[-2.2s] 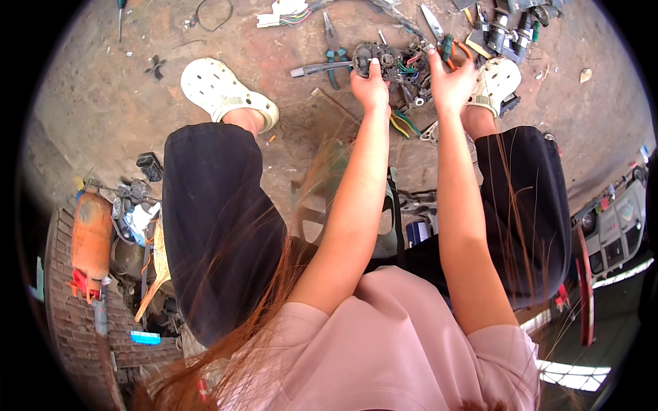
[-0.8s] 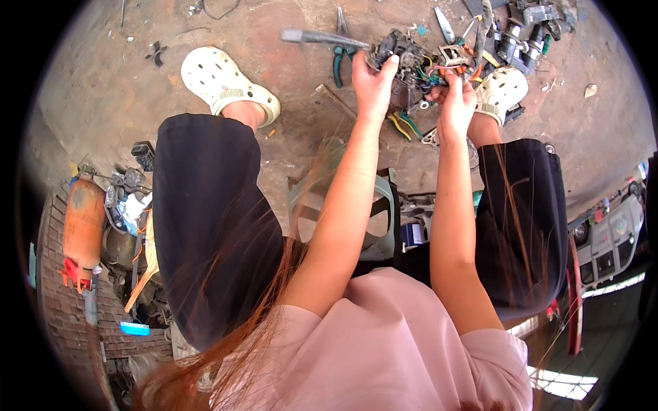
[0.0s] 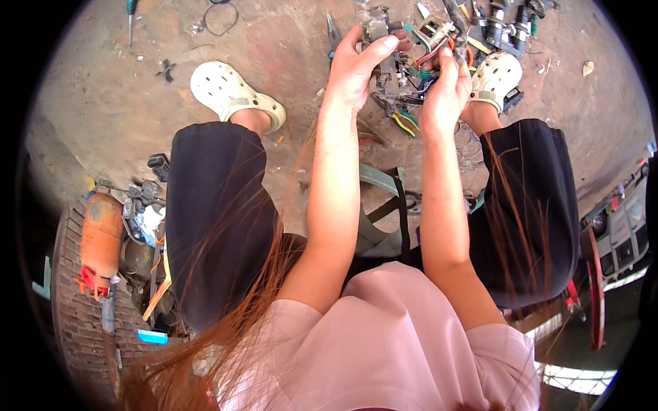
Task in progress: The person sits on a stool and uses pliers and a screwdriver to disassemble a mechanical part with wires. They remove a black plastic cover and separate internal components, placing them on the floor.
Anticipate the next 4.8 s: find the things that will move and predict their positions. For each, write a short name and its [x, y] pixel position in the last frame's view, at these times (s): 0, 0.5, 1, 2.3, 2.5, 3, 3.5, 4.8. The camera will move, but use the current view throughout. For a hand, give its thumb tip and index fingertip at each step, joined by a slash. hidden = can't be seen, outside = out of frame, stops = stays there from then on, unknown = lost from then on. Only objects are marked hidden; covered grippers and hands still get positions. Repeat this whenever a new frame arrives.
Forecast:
black stalk switch assembly with wiring harness: [382, 46] [327, 116] [308, 281] outside outside outside outside outside
left hand: [388, 40]/[386, 27] [333, 111]/[307, 74] [328, 354]/[288, 254] outside outside outside outside outside
right hand: [446, 53]/[435, 55] [500, 112]/[462, 104] [490, 214]/[435, 220] outside outside outside outside/[389, 399] outside

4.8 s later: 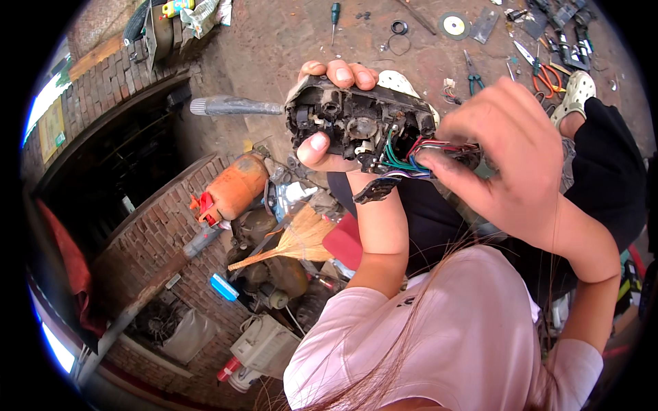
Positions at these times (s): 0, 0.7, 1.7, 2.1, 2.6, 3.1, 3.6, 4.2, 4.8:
black stalk switch assembly with wiring harness: [355, 123] [388, 123] [369, 89] [375, 88] [369, 107] [380, 117] [385, 103] [388, 94] [425, 117]
long screwdriver with dark handle: hidden hidden [518, 105] [520, 93] [520, 61] [505, 142] [509, 126] [512, 117] [512, 127]
left hand: [314, 148]/[306, 67] [361, 152]/[384, 64] [347, 88]/[350, 55] [354, 93]/[360, 50] [345, 118]/[356, 53] [360, 129]/[371, 60] [353, 102]/[390, 59] [354, 92]/[389, 50] [403, 107]/[438, 88]
right hand: [442, 154]/[451, 127] [459, 124]/[461, 106] [518, 123]/[528, 119] [519, 105]/[529, 105] [549, 94]/[551, 81] [544, 176]/[531, 138] [541, 146]/[528, 120] [563, 157]/[542, 113] [544, 155]/[531, 126]

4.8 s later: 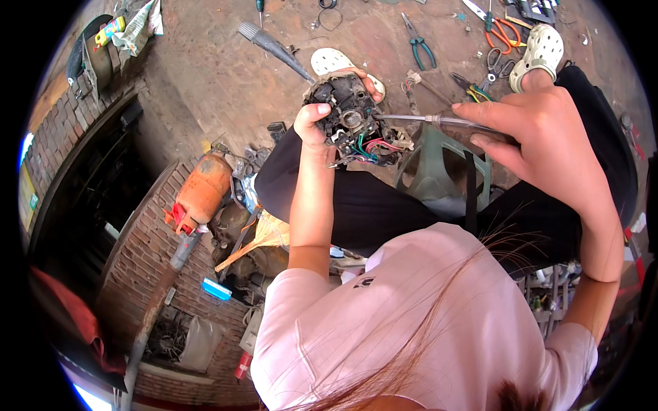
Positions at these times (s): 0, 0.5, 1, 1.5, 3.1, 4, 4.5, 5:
black stalk switch assembly with wiring harness: [347, 111] [356, 117] [350, 90] [340, 99] [390, 82] [398, 78] [408, 79] [409, 66]
long screwdriver with dark handle: [442, 120] [447, 118] [447, 97] [447, 103] [427, 46] stops
left hand: [318, 108]/[361, 73] [335, 112]/[373, 83] [325, 83]/[358, 60] [311, 93]/[352, 62] [384, 81]/[391, 44] [394, 49]/[394, 50] [404, 47]/[397, 45] [420, 40]/[380, 45]
right hand: [493, 140]/[472, 110] [486, 129]/[471, 106] [484, 113]/[471, 89] [495, 115]/[479, 92] [432, 97]/[426, 82] [437, 102]/[429, 79] [444, 83]/[440, 70] [432, 88]/[442, 80]

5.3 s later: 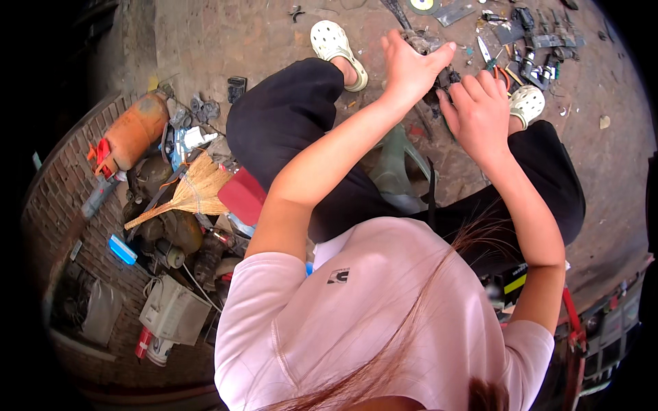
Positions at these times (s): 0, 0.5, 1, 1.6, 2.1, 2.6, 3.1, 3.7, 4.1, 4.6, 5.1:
black stalk switch assembly with wiring harness: [434, 64] [442, 62] [443, 50] [434, 49] [417, 52] [433, 76] [424, 98] [433, 106] [450, 86] [450, 85] [444, 78]
left hand: [454, 51]/[408, 36] [459, 50]/[421, 34] [464, 55]/[430, 19] [445, 51]/[438, 21] [395, 14]/[424, 25] [422, 38]/[444, 50] [431, 71]/[439, 74] [433, 68]/[439, 76] [436, 69]/[453, 75] [438, 77]/[446, 71] [441, 73]/[445, 57]
right hand: [446, 96]/[458, 100] [450, 97]/[463, 100] [447, 104]/[470, 99] [485, 80]/[491, 62] [456, 112]/[470, 80] [455, 101]/[468, 77] [454, 127]/[461, 112] [467, 125]/[461, 110] [474, 113]/[476, 103] [475, 113]/[476, 100] [478, 113]/[468, 89]

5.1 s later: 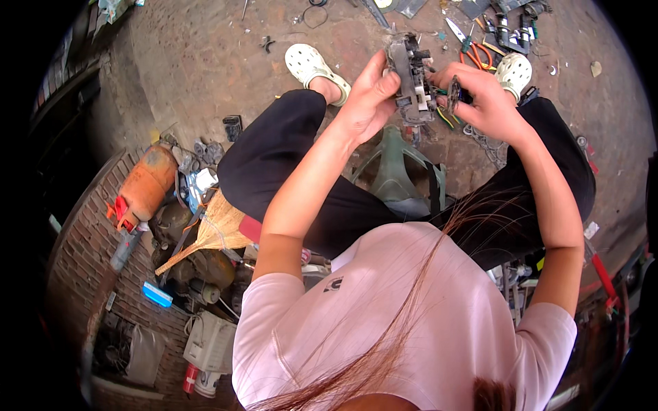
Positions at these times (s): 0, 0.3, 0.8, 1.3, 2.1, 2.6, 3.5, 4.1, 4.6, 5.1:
black stalk switch assembly with wiring harness: [411, 77] [398, 80] [404, 81] [406, 81] [414, 61] [419, 58] [416, 49] [416, 48] [419, 28] [425, 31]
left hand: [402, 75]/[408, 54] [403, 65]/[398, 60] [416, 73]/[397, 59] [422, 87]/[402, 70] [419, 39]/[403, 36] [433, 48]/[386, 35] [422, 38]/[381, 45] [425, 36]/[383, 46] [430, 24]/[385, 15] [436, 24]/[390, 20]
right hand: [456, 102]/[439, 81] [436, 114]/[425, 68] [404, 115]/[419, 82] [416, 123]/[425, 103] [434, 82]/[443, 56] [436, 88]/[455, 67] [423, 74]/[443, 57] [425, 70]/[444, 56] [449, 26]/[419, 32] [448, 35]/[426, 35]

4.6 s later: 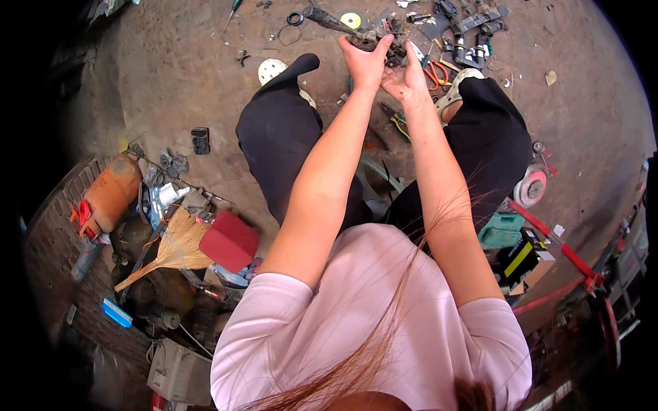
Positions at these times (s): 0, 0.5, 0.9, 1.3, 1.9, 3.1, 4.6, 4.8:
black stalk switch assembly with wiring harness: [380, 45] [386, 48] [384, 49] [387, 57] [262, 14] [301, 19] [290, 19] [298, 13]
hammer with dark handle: outside outside outside outside outside outside [340, 12] [323, 16]
left hand: [390, 40]/[352, 34] [395, 40]/[356, 38] [396, 44]/[354, 45] [391, 87]/[379, 85] [252, 59]/[247, 71] [305, 38]/[311, 53] [299, 39]/[306, 52] [312, 39]/[316, 50]
right hand: [407, 43]/[381, 50] [406, 52]/[386, 53] [409, 55]/[388, 56] [400, 48]/[396, 54] outside/[277, 1] outside [355, 25]/[369, 29] [320, 28]/[331, 30]

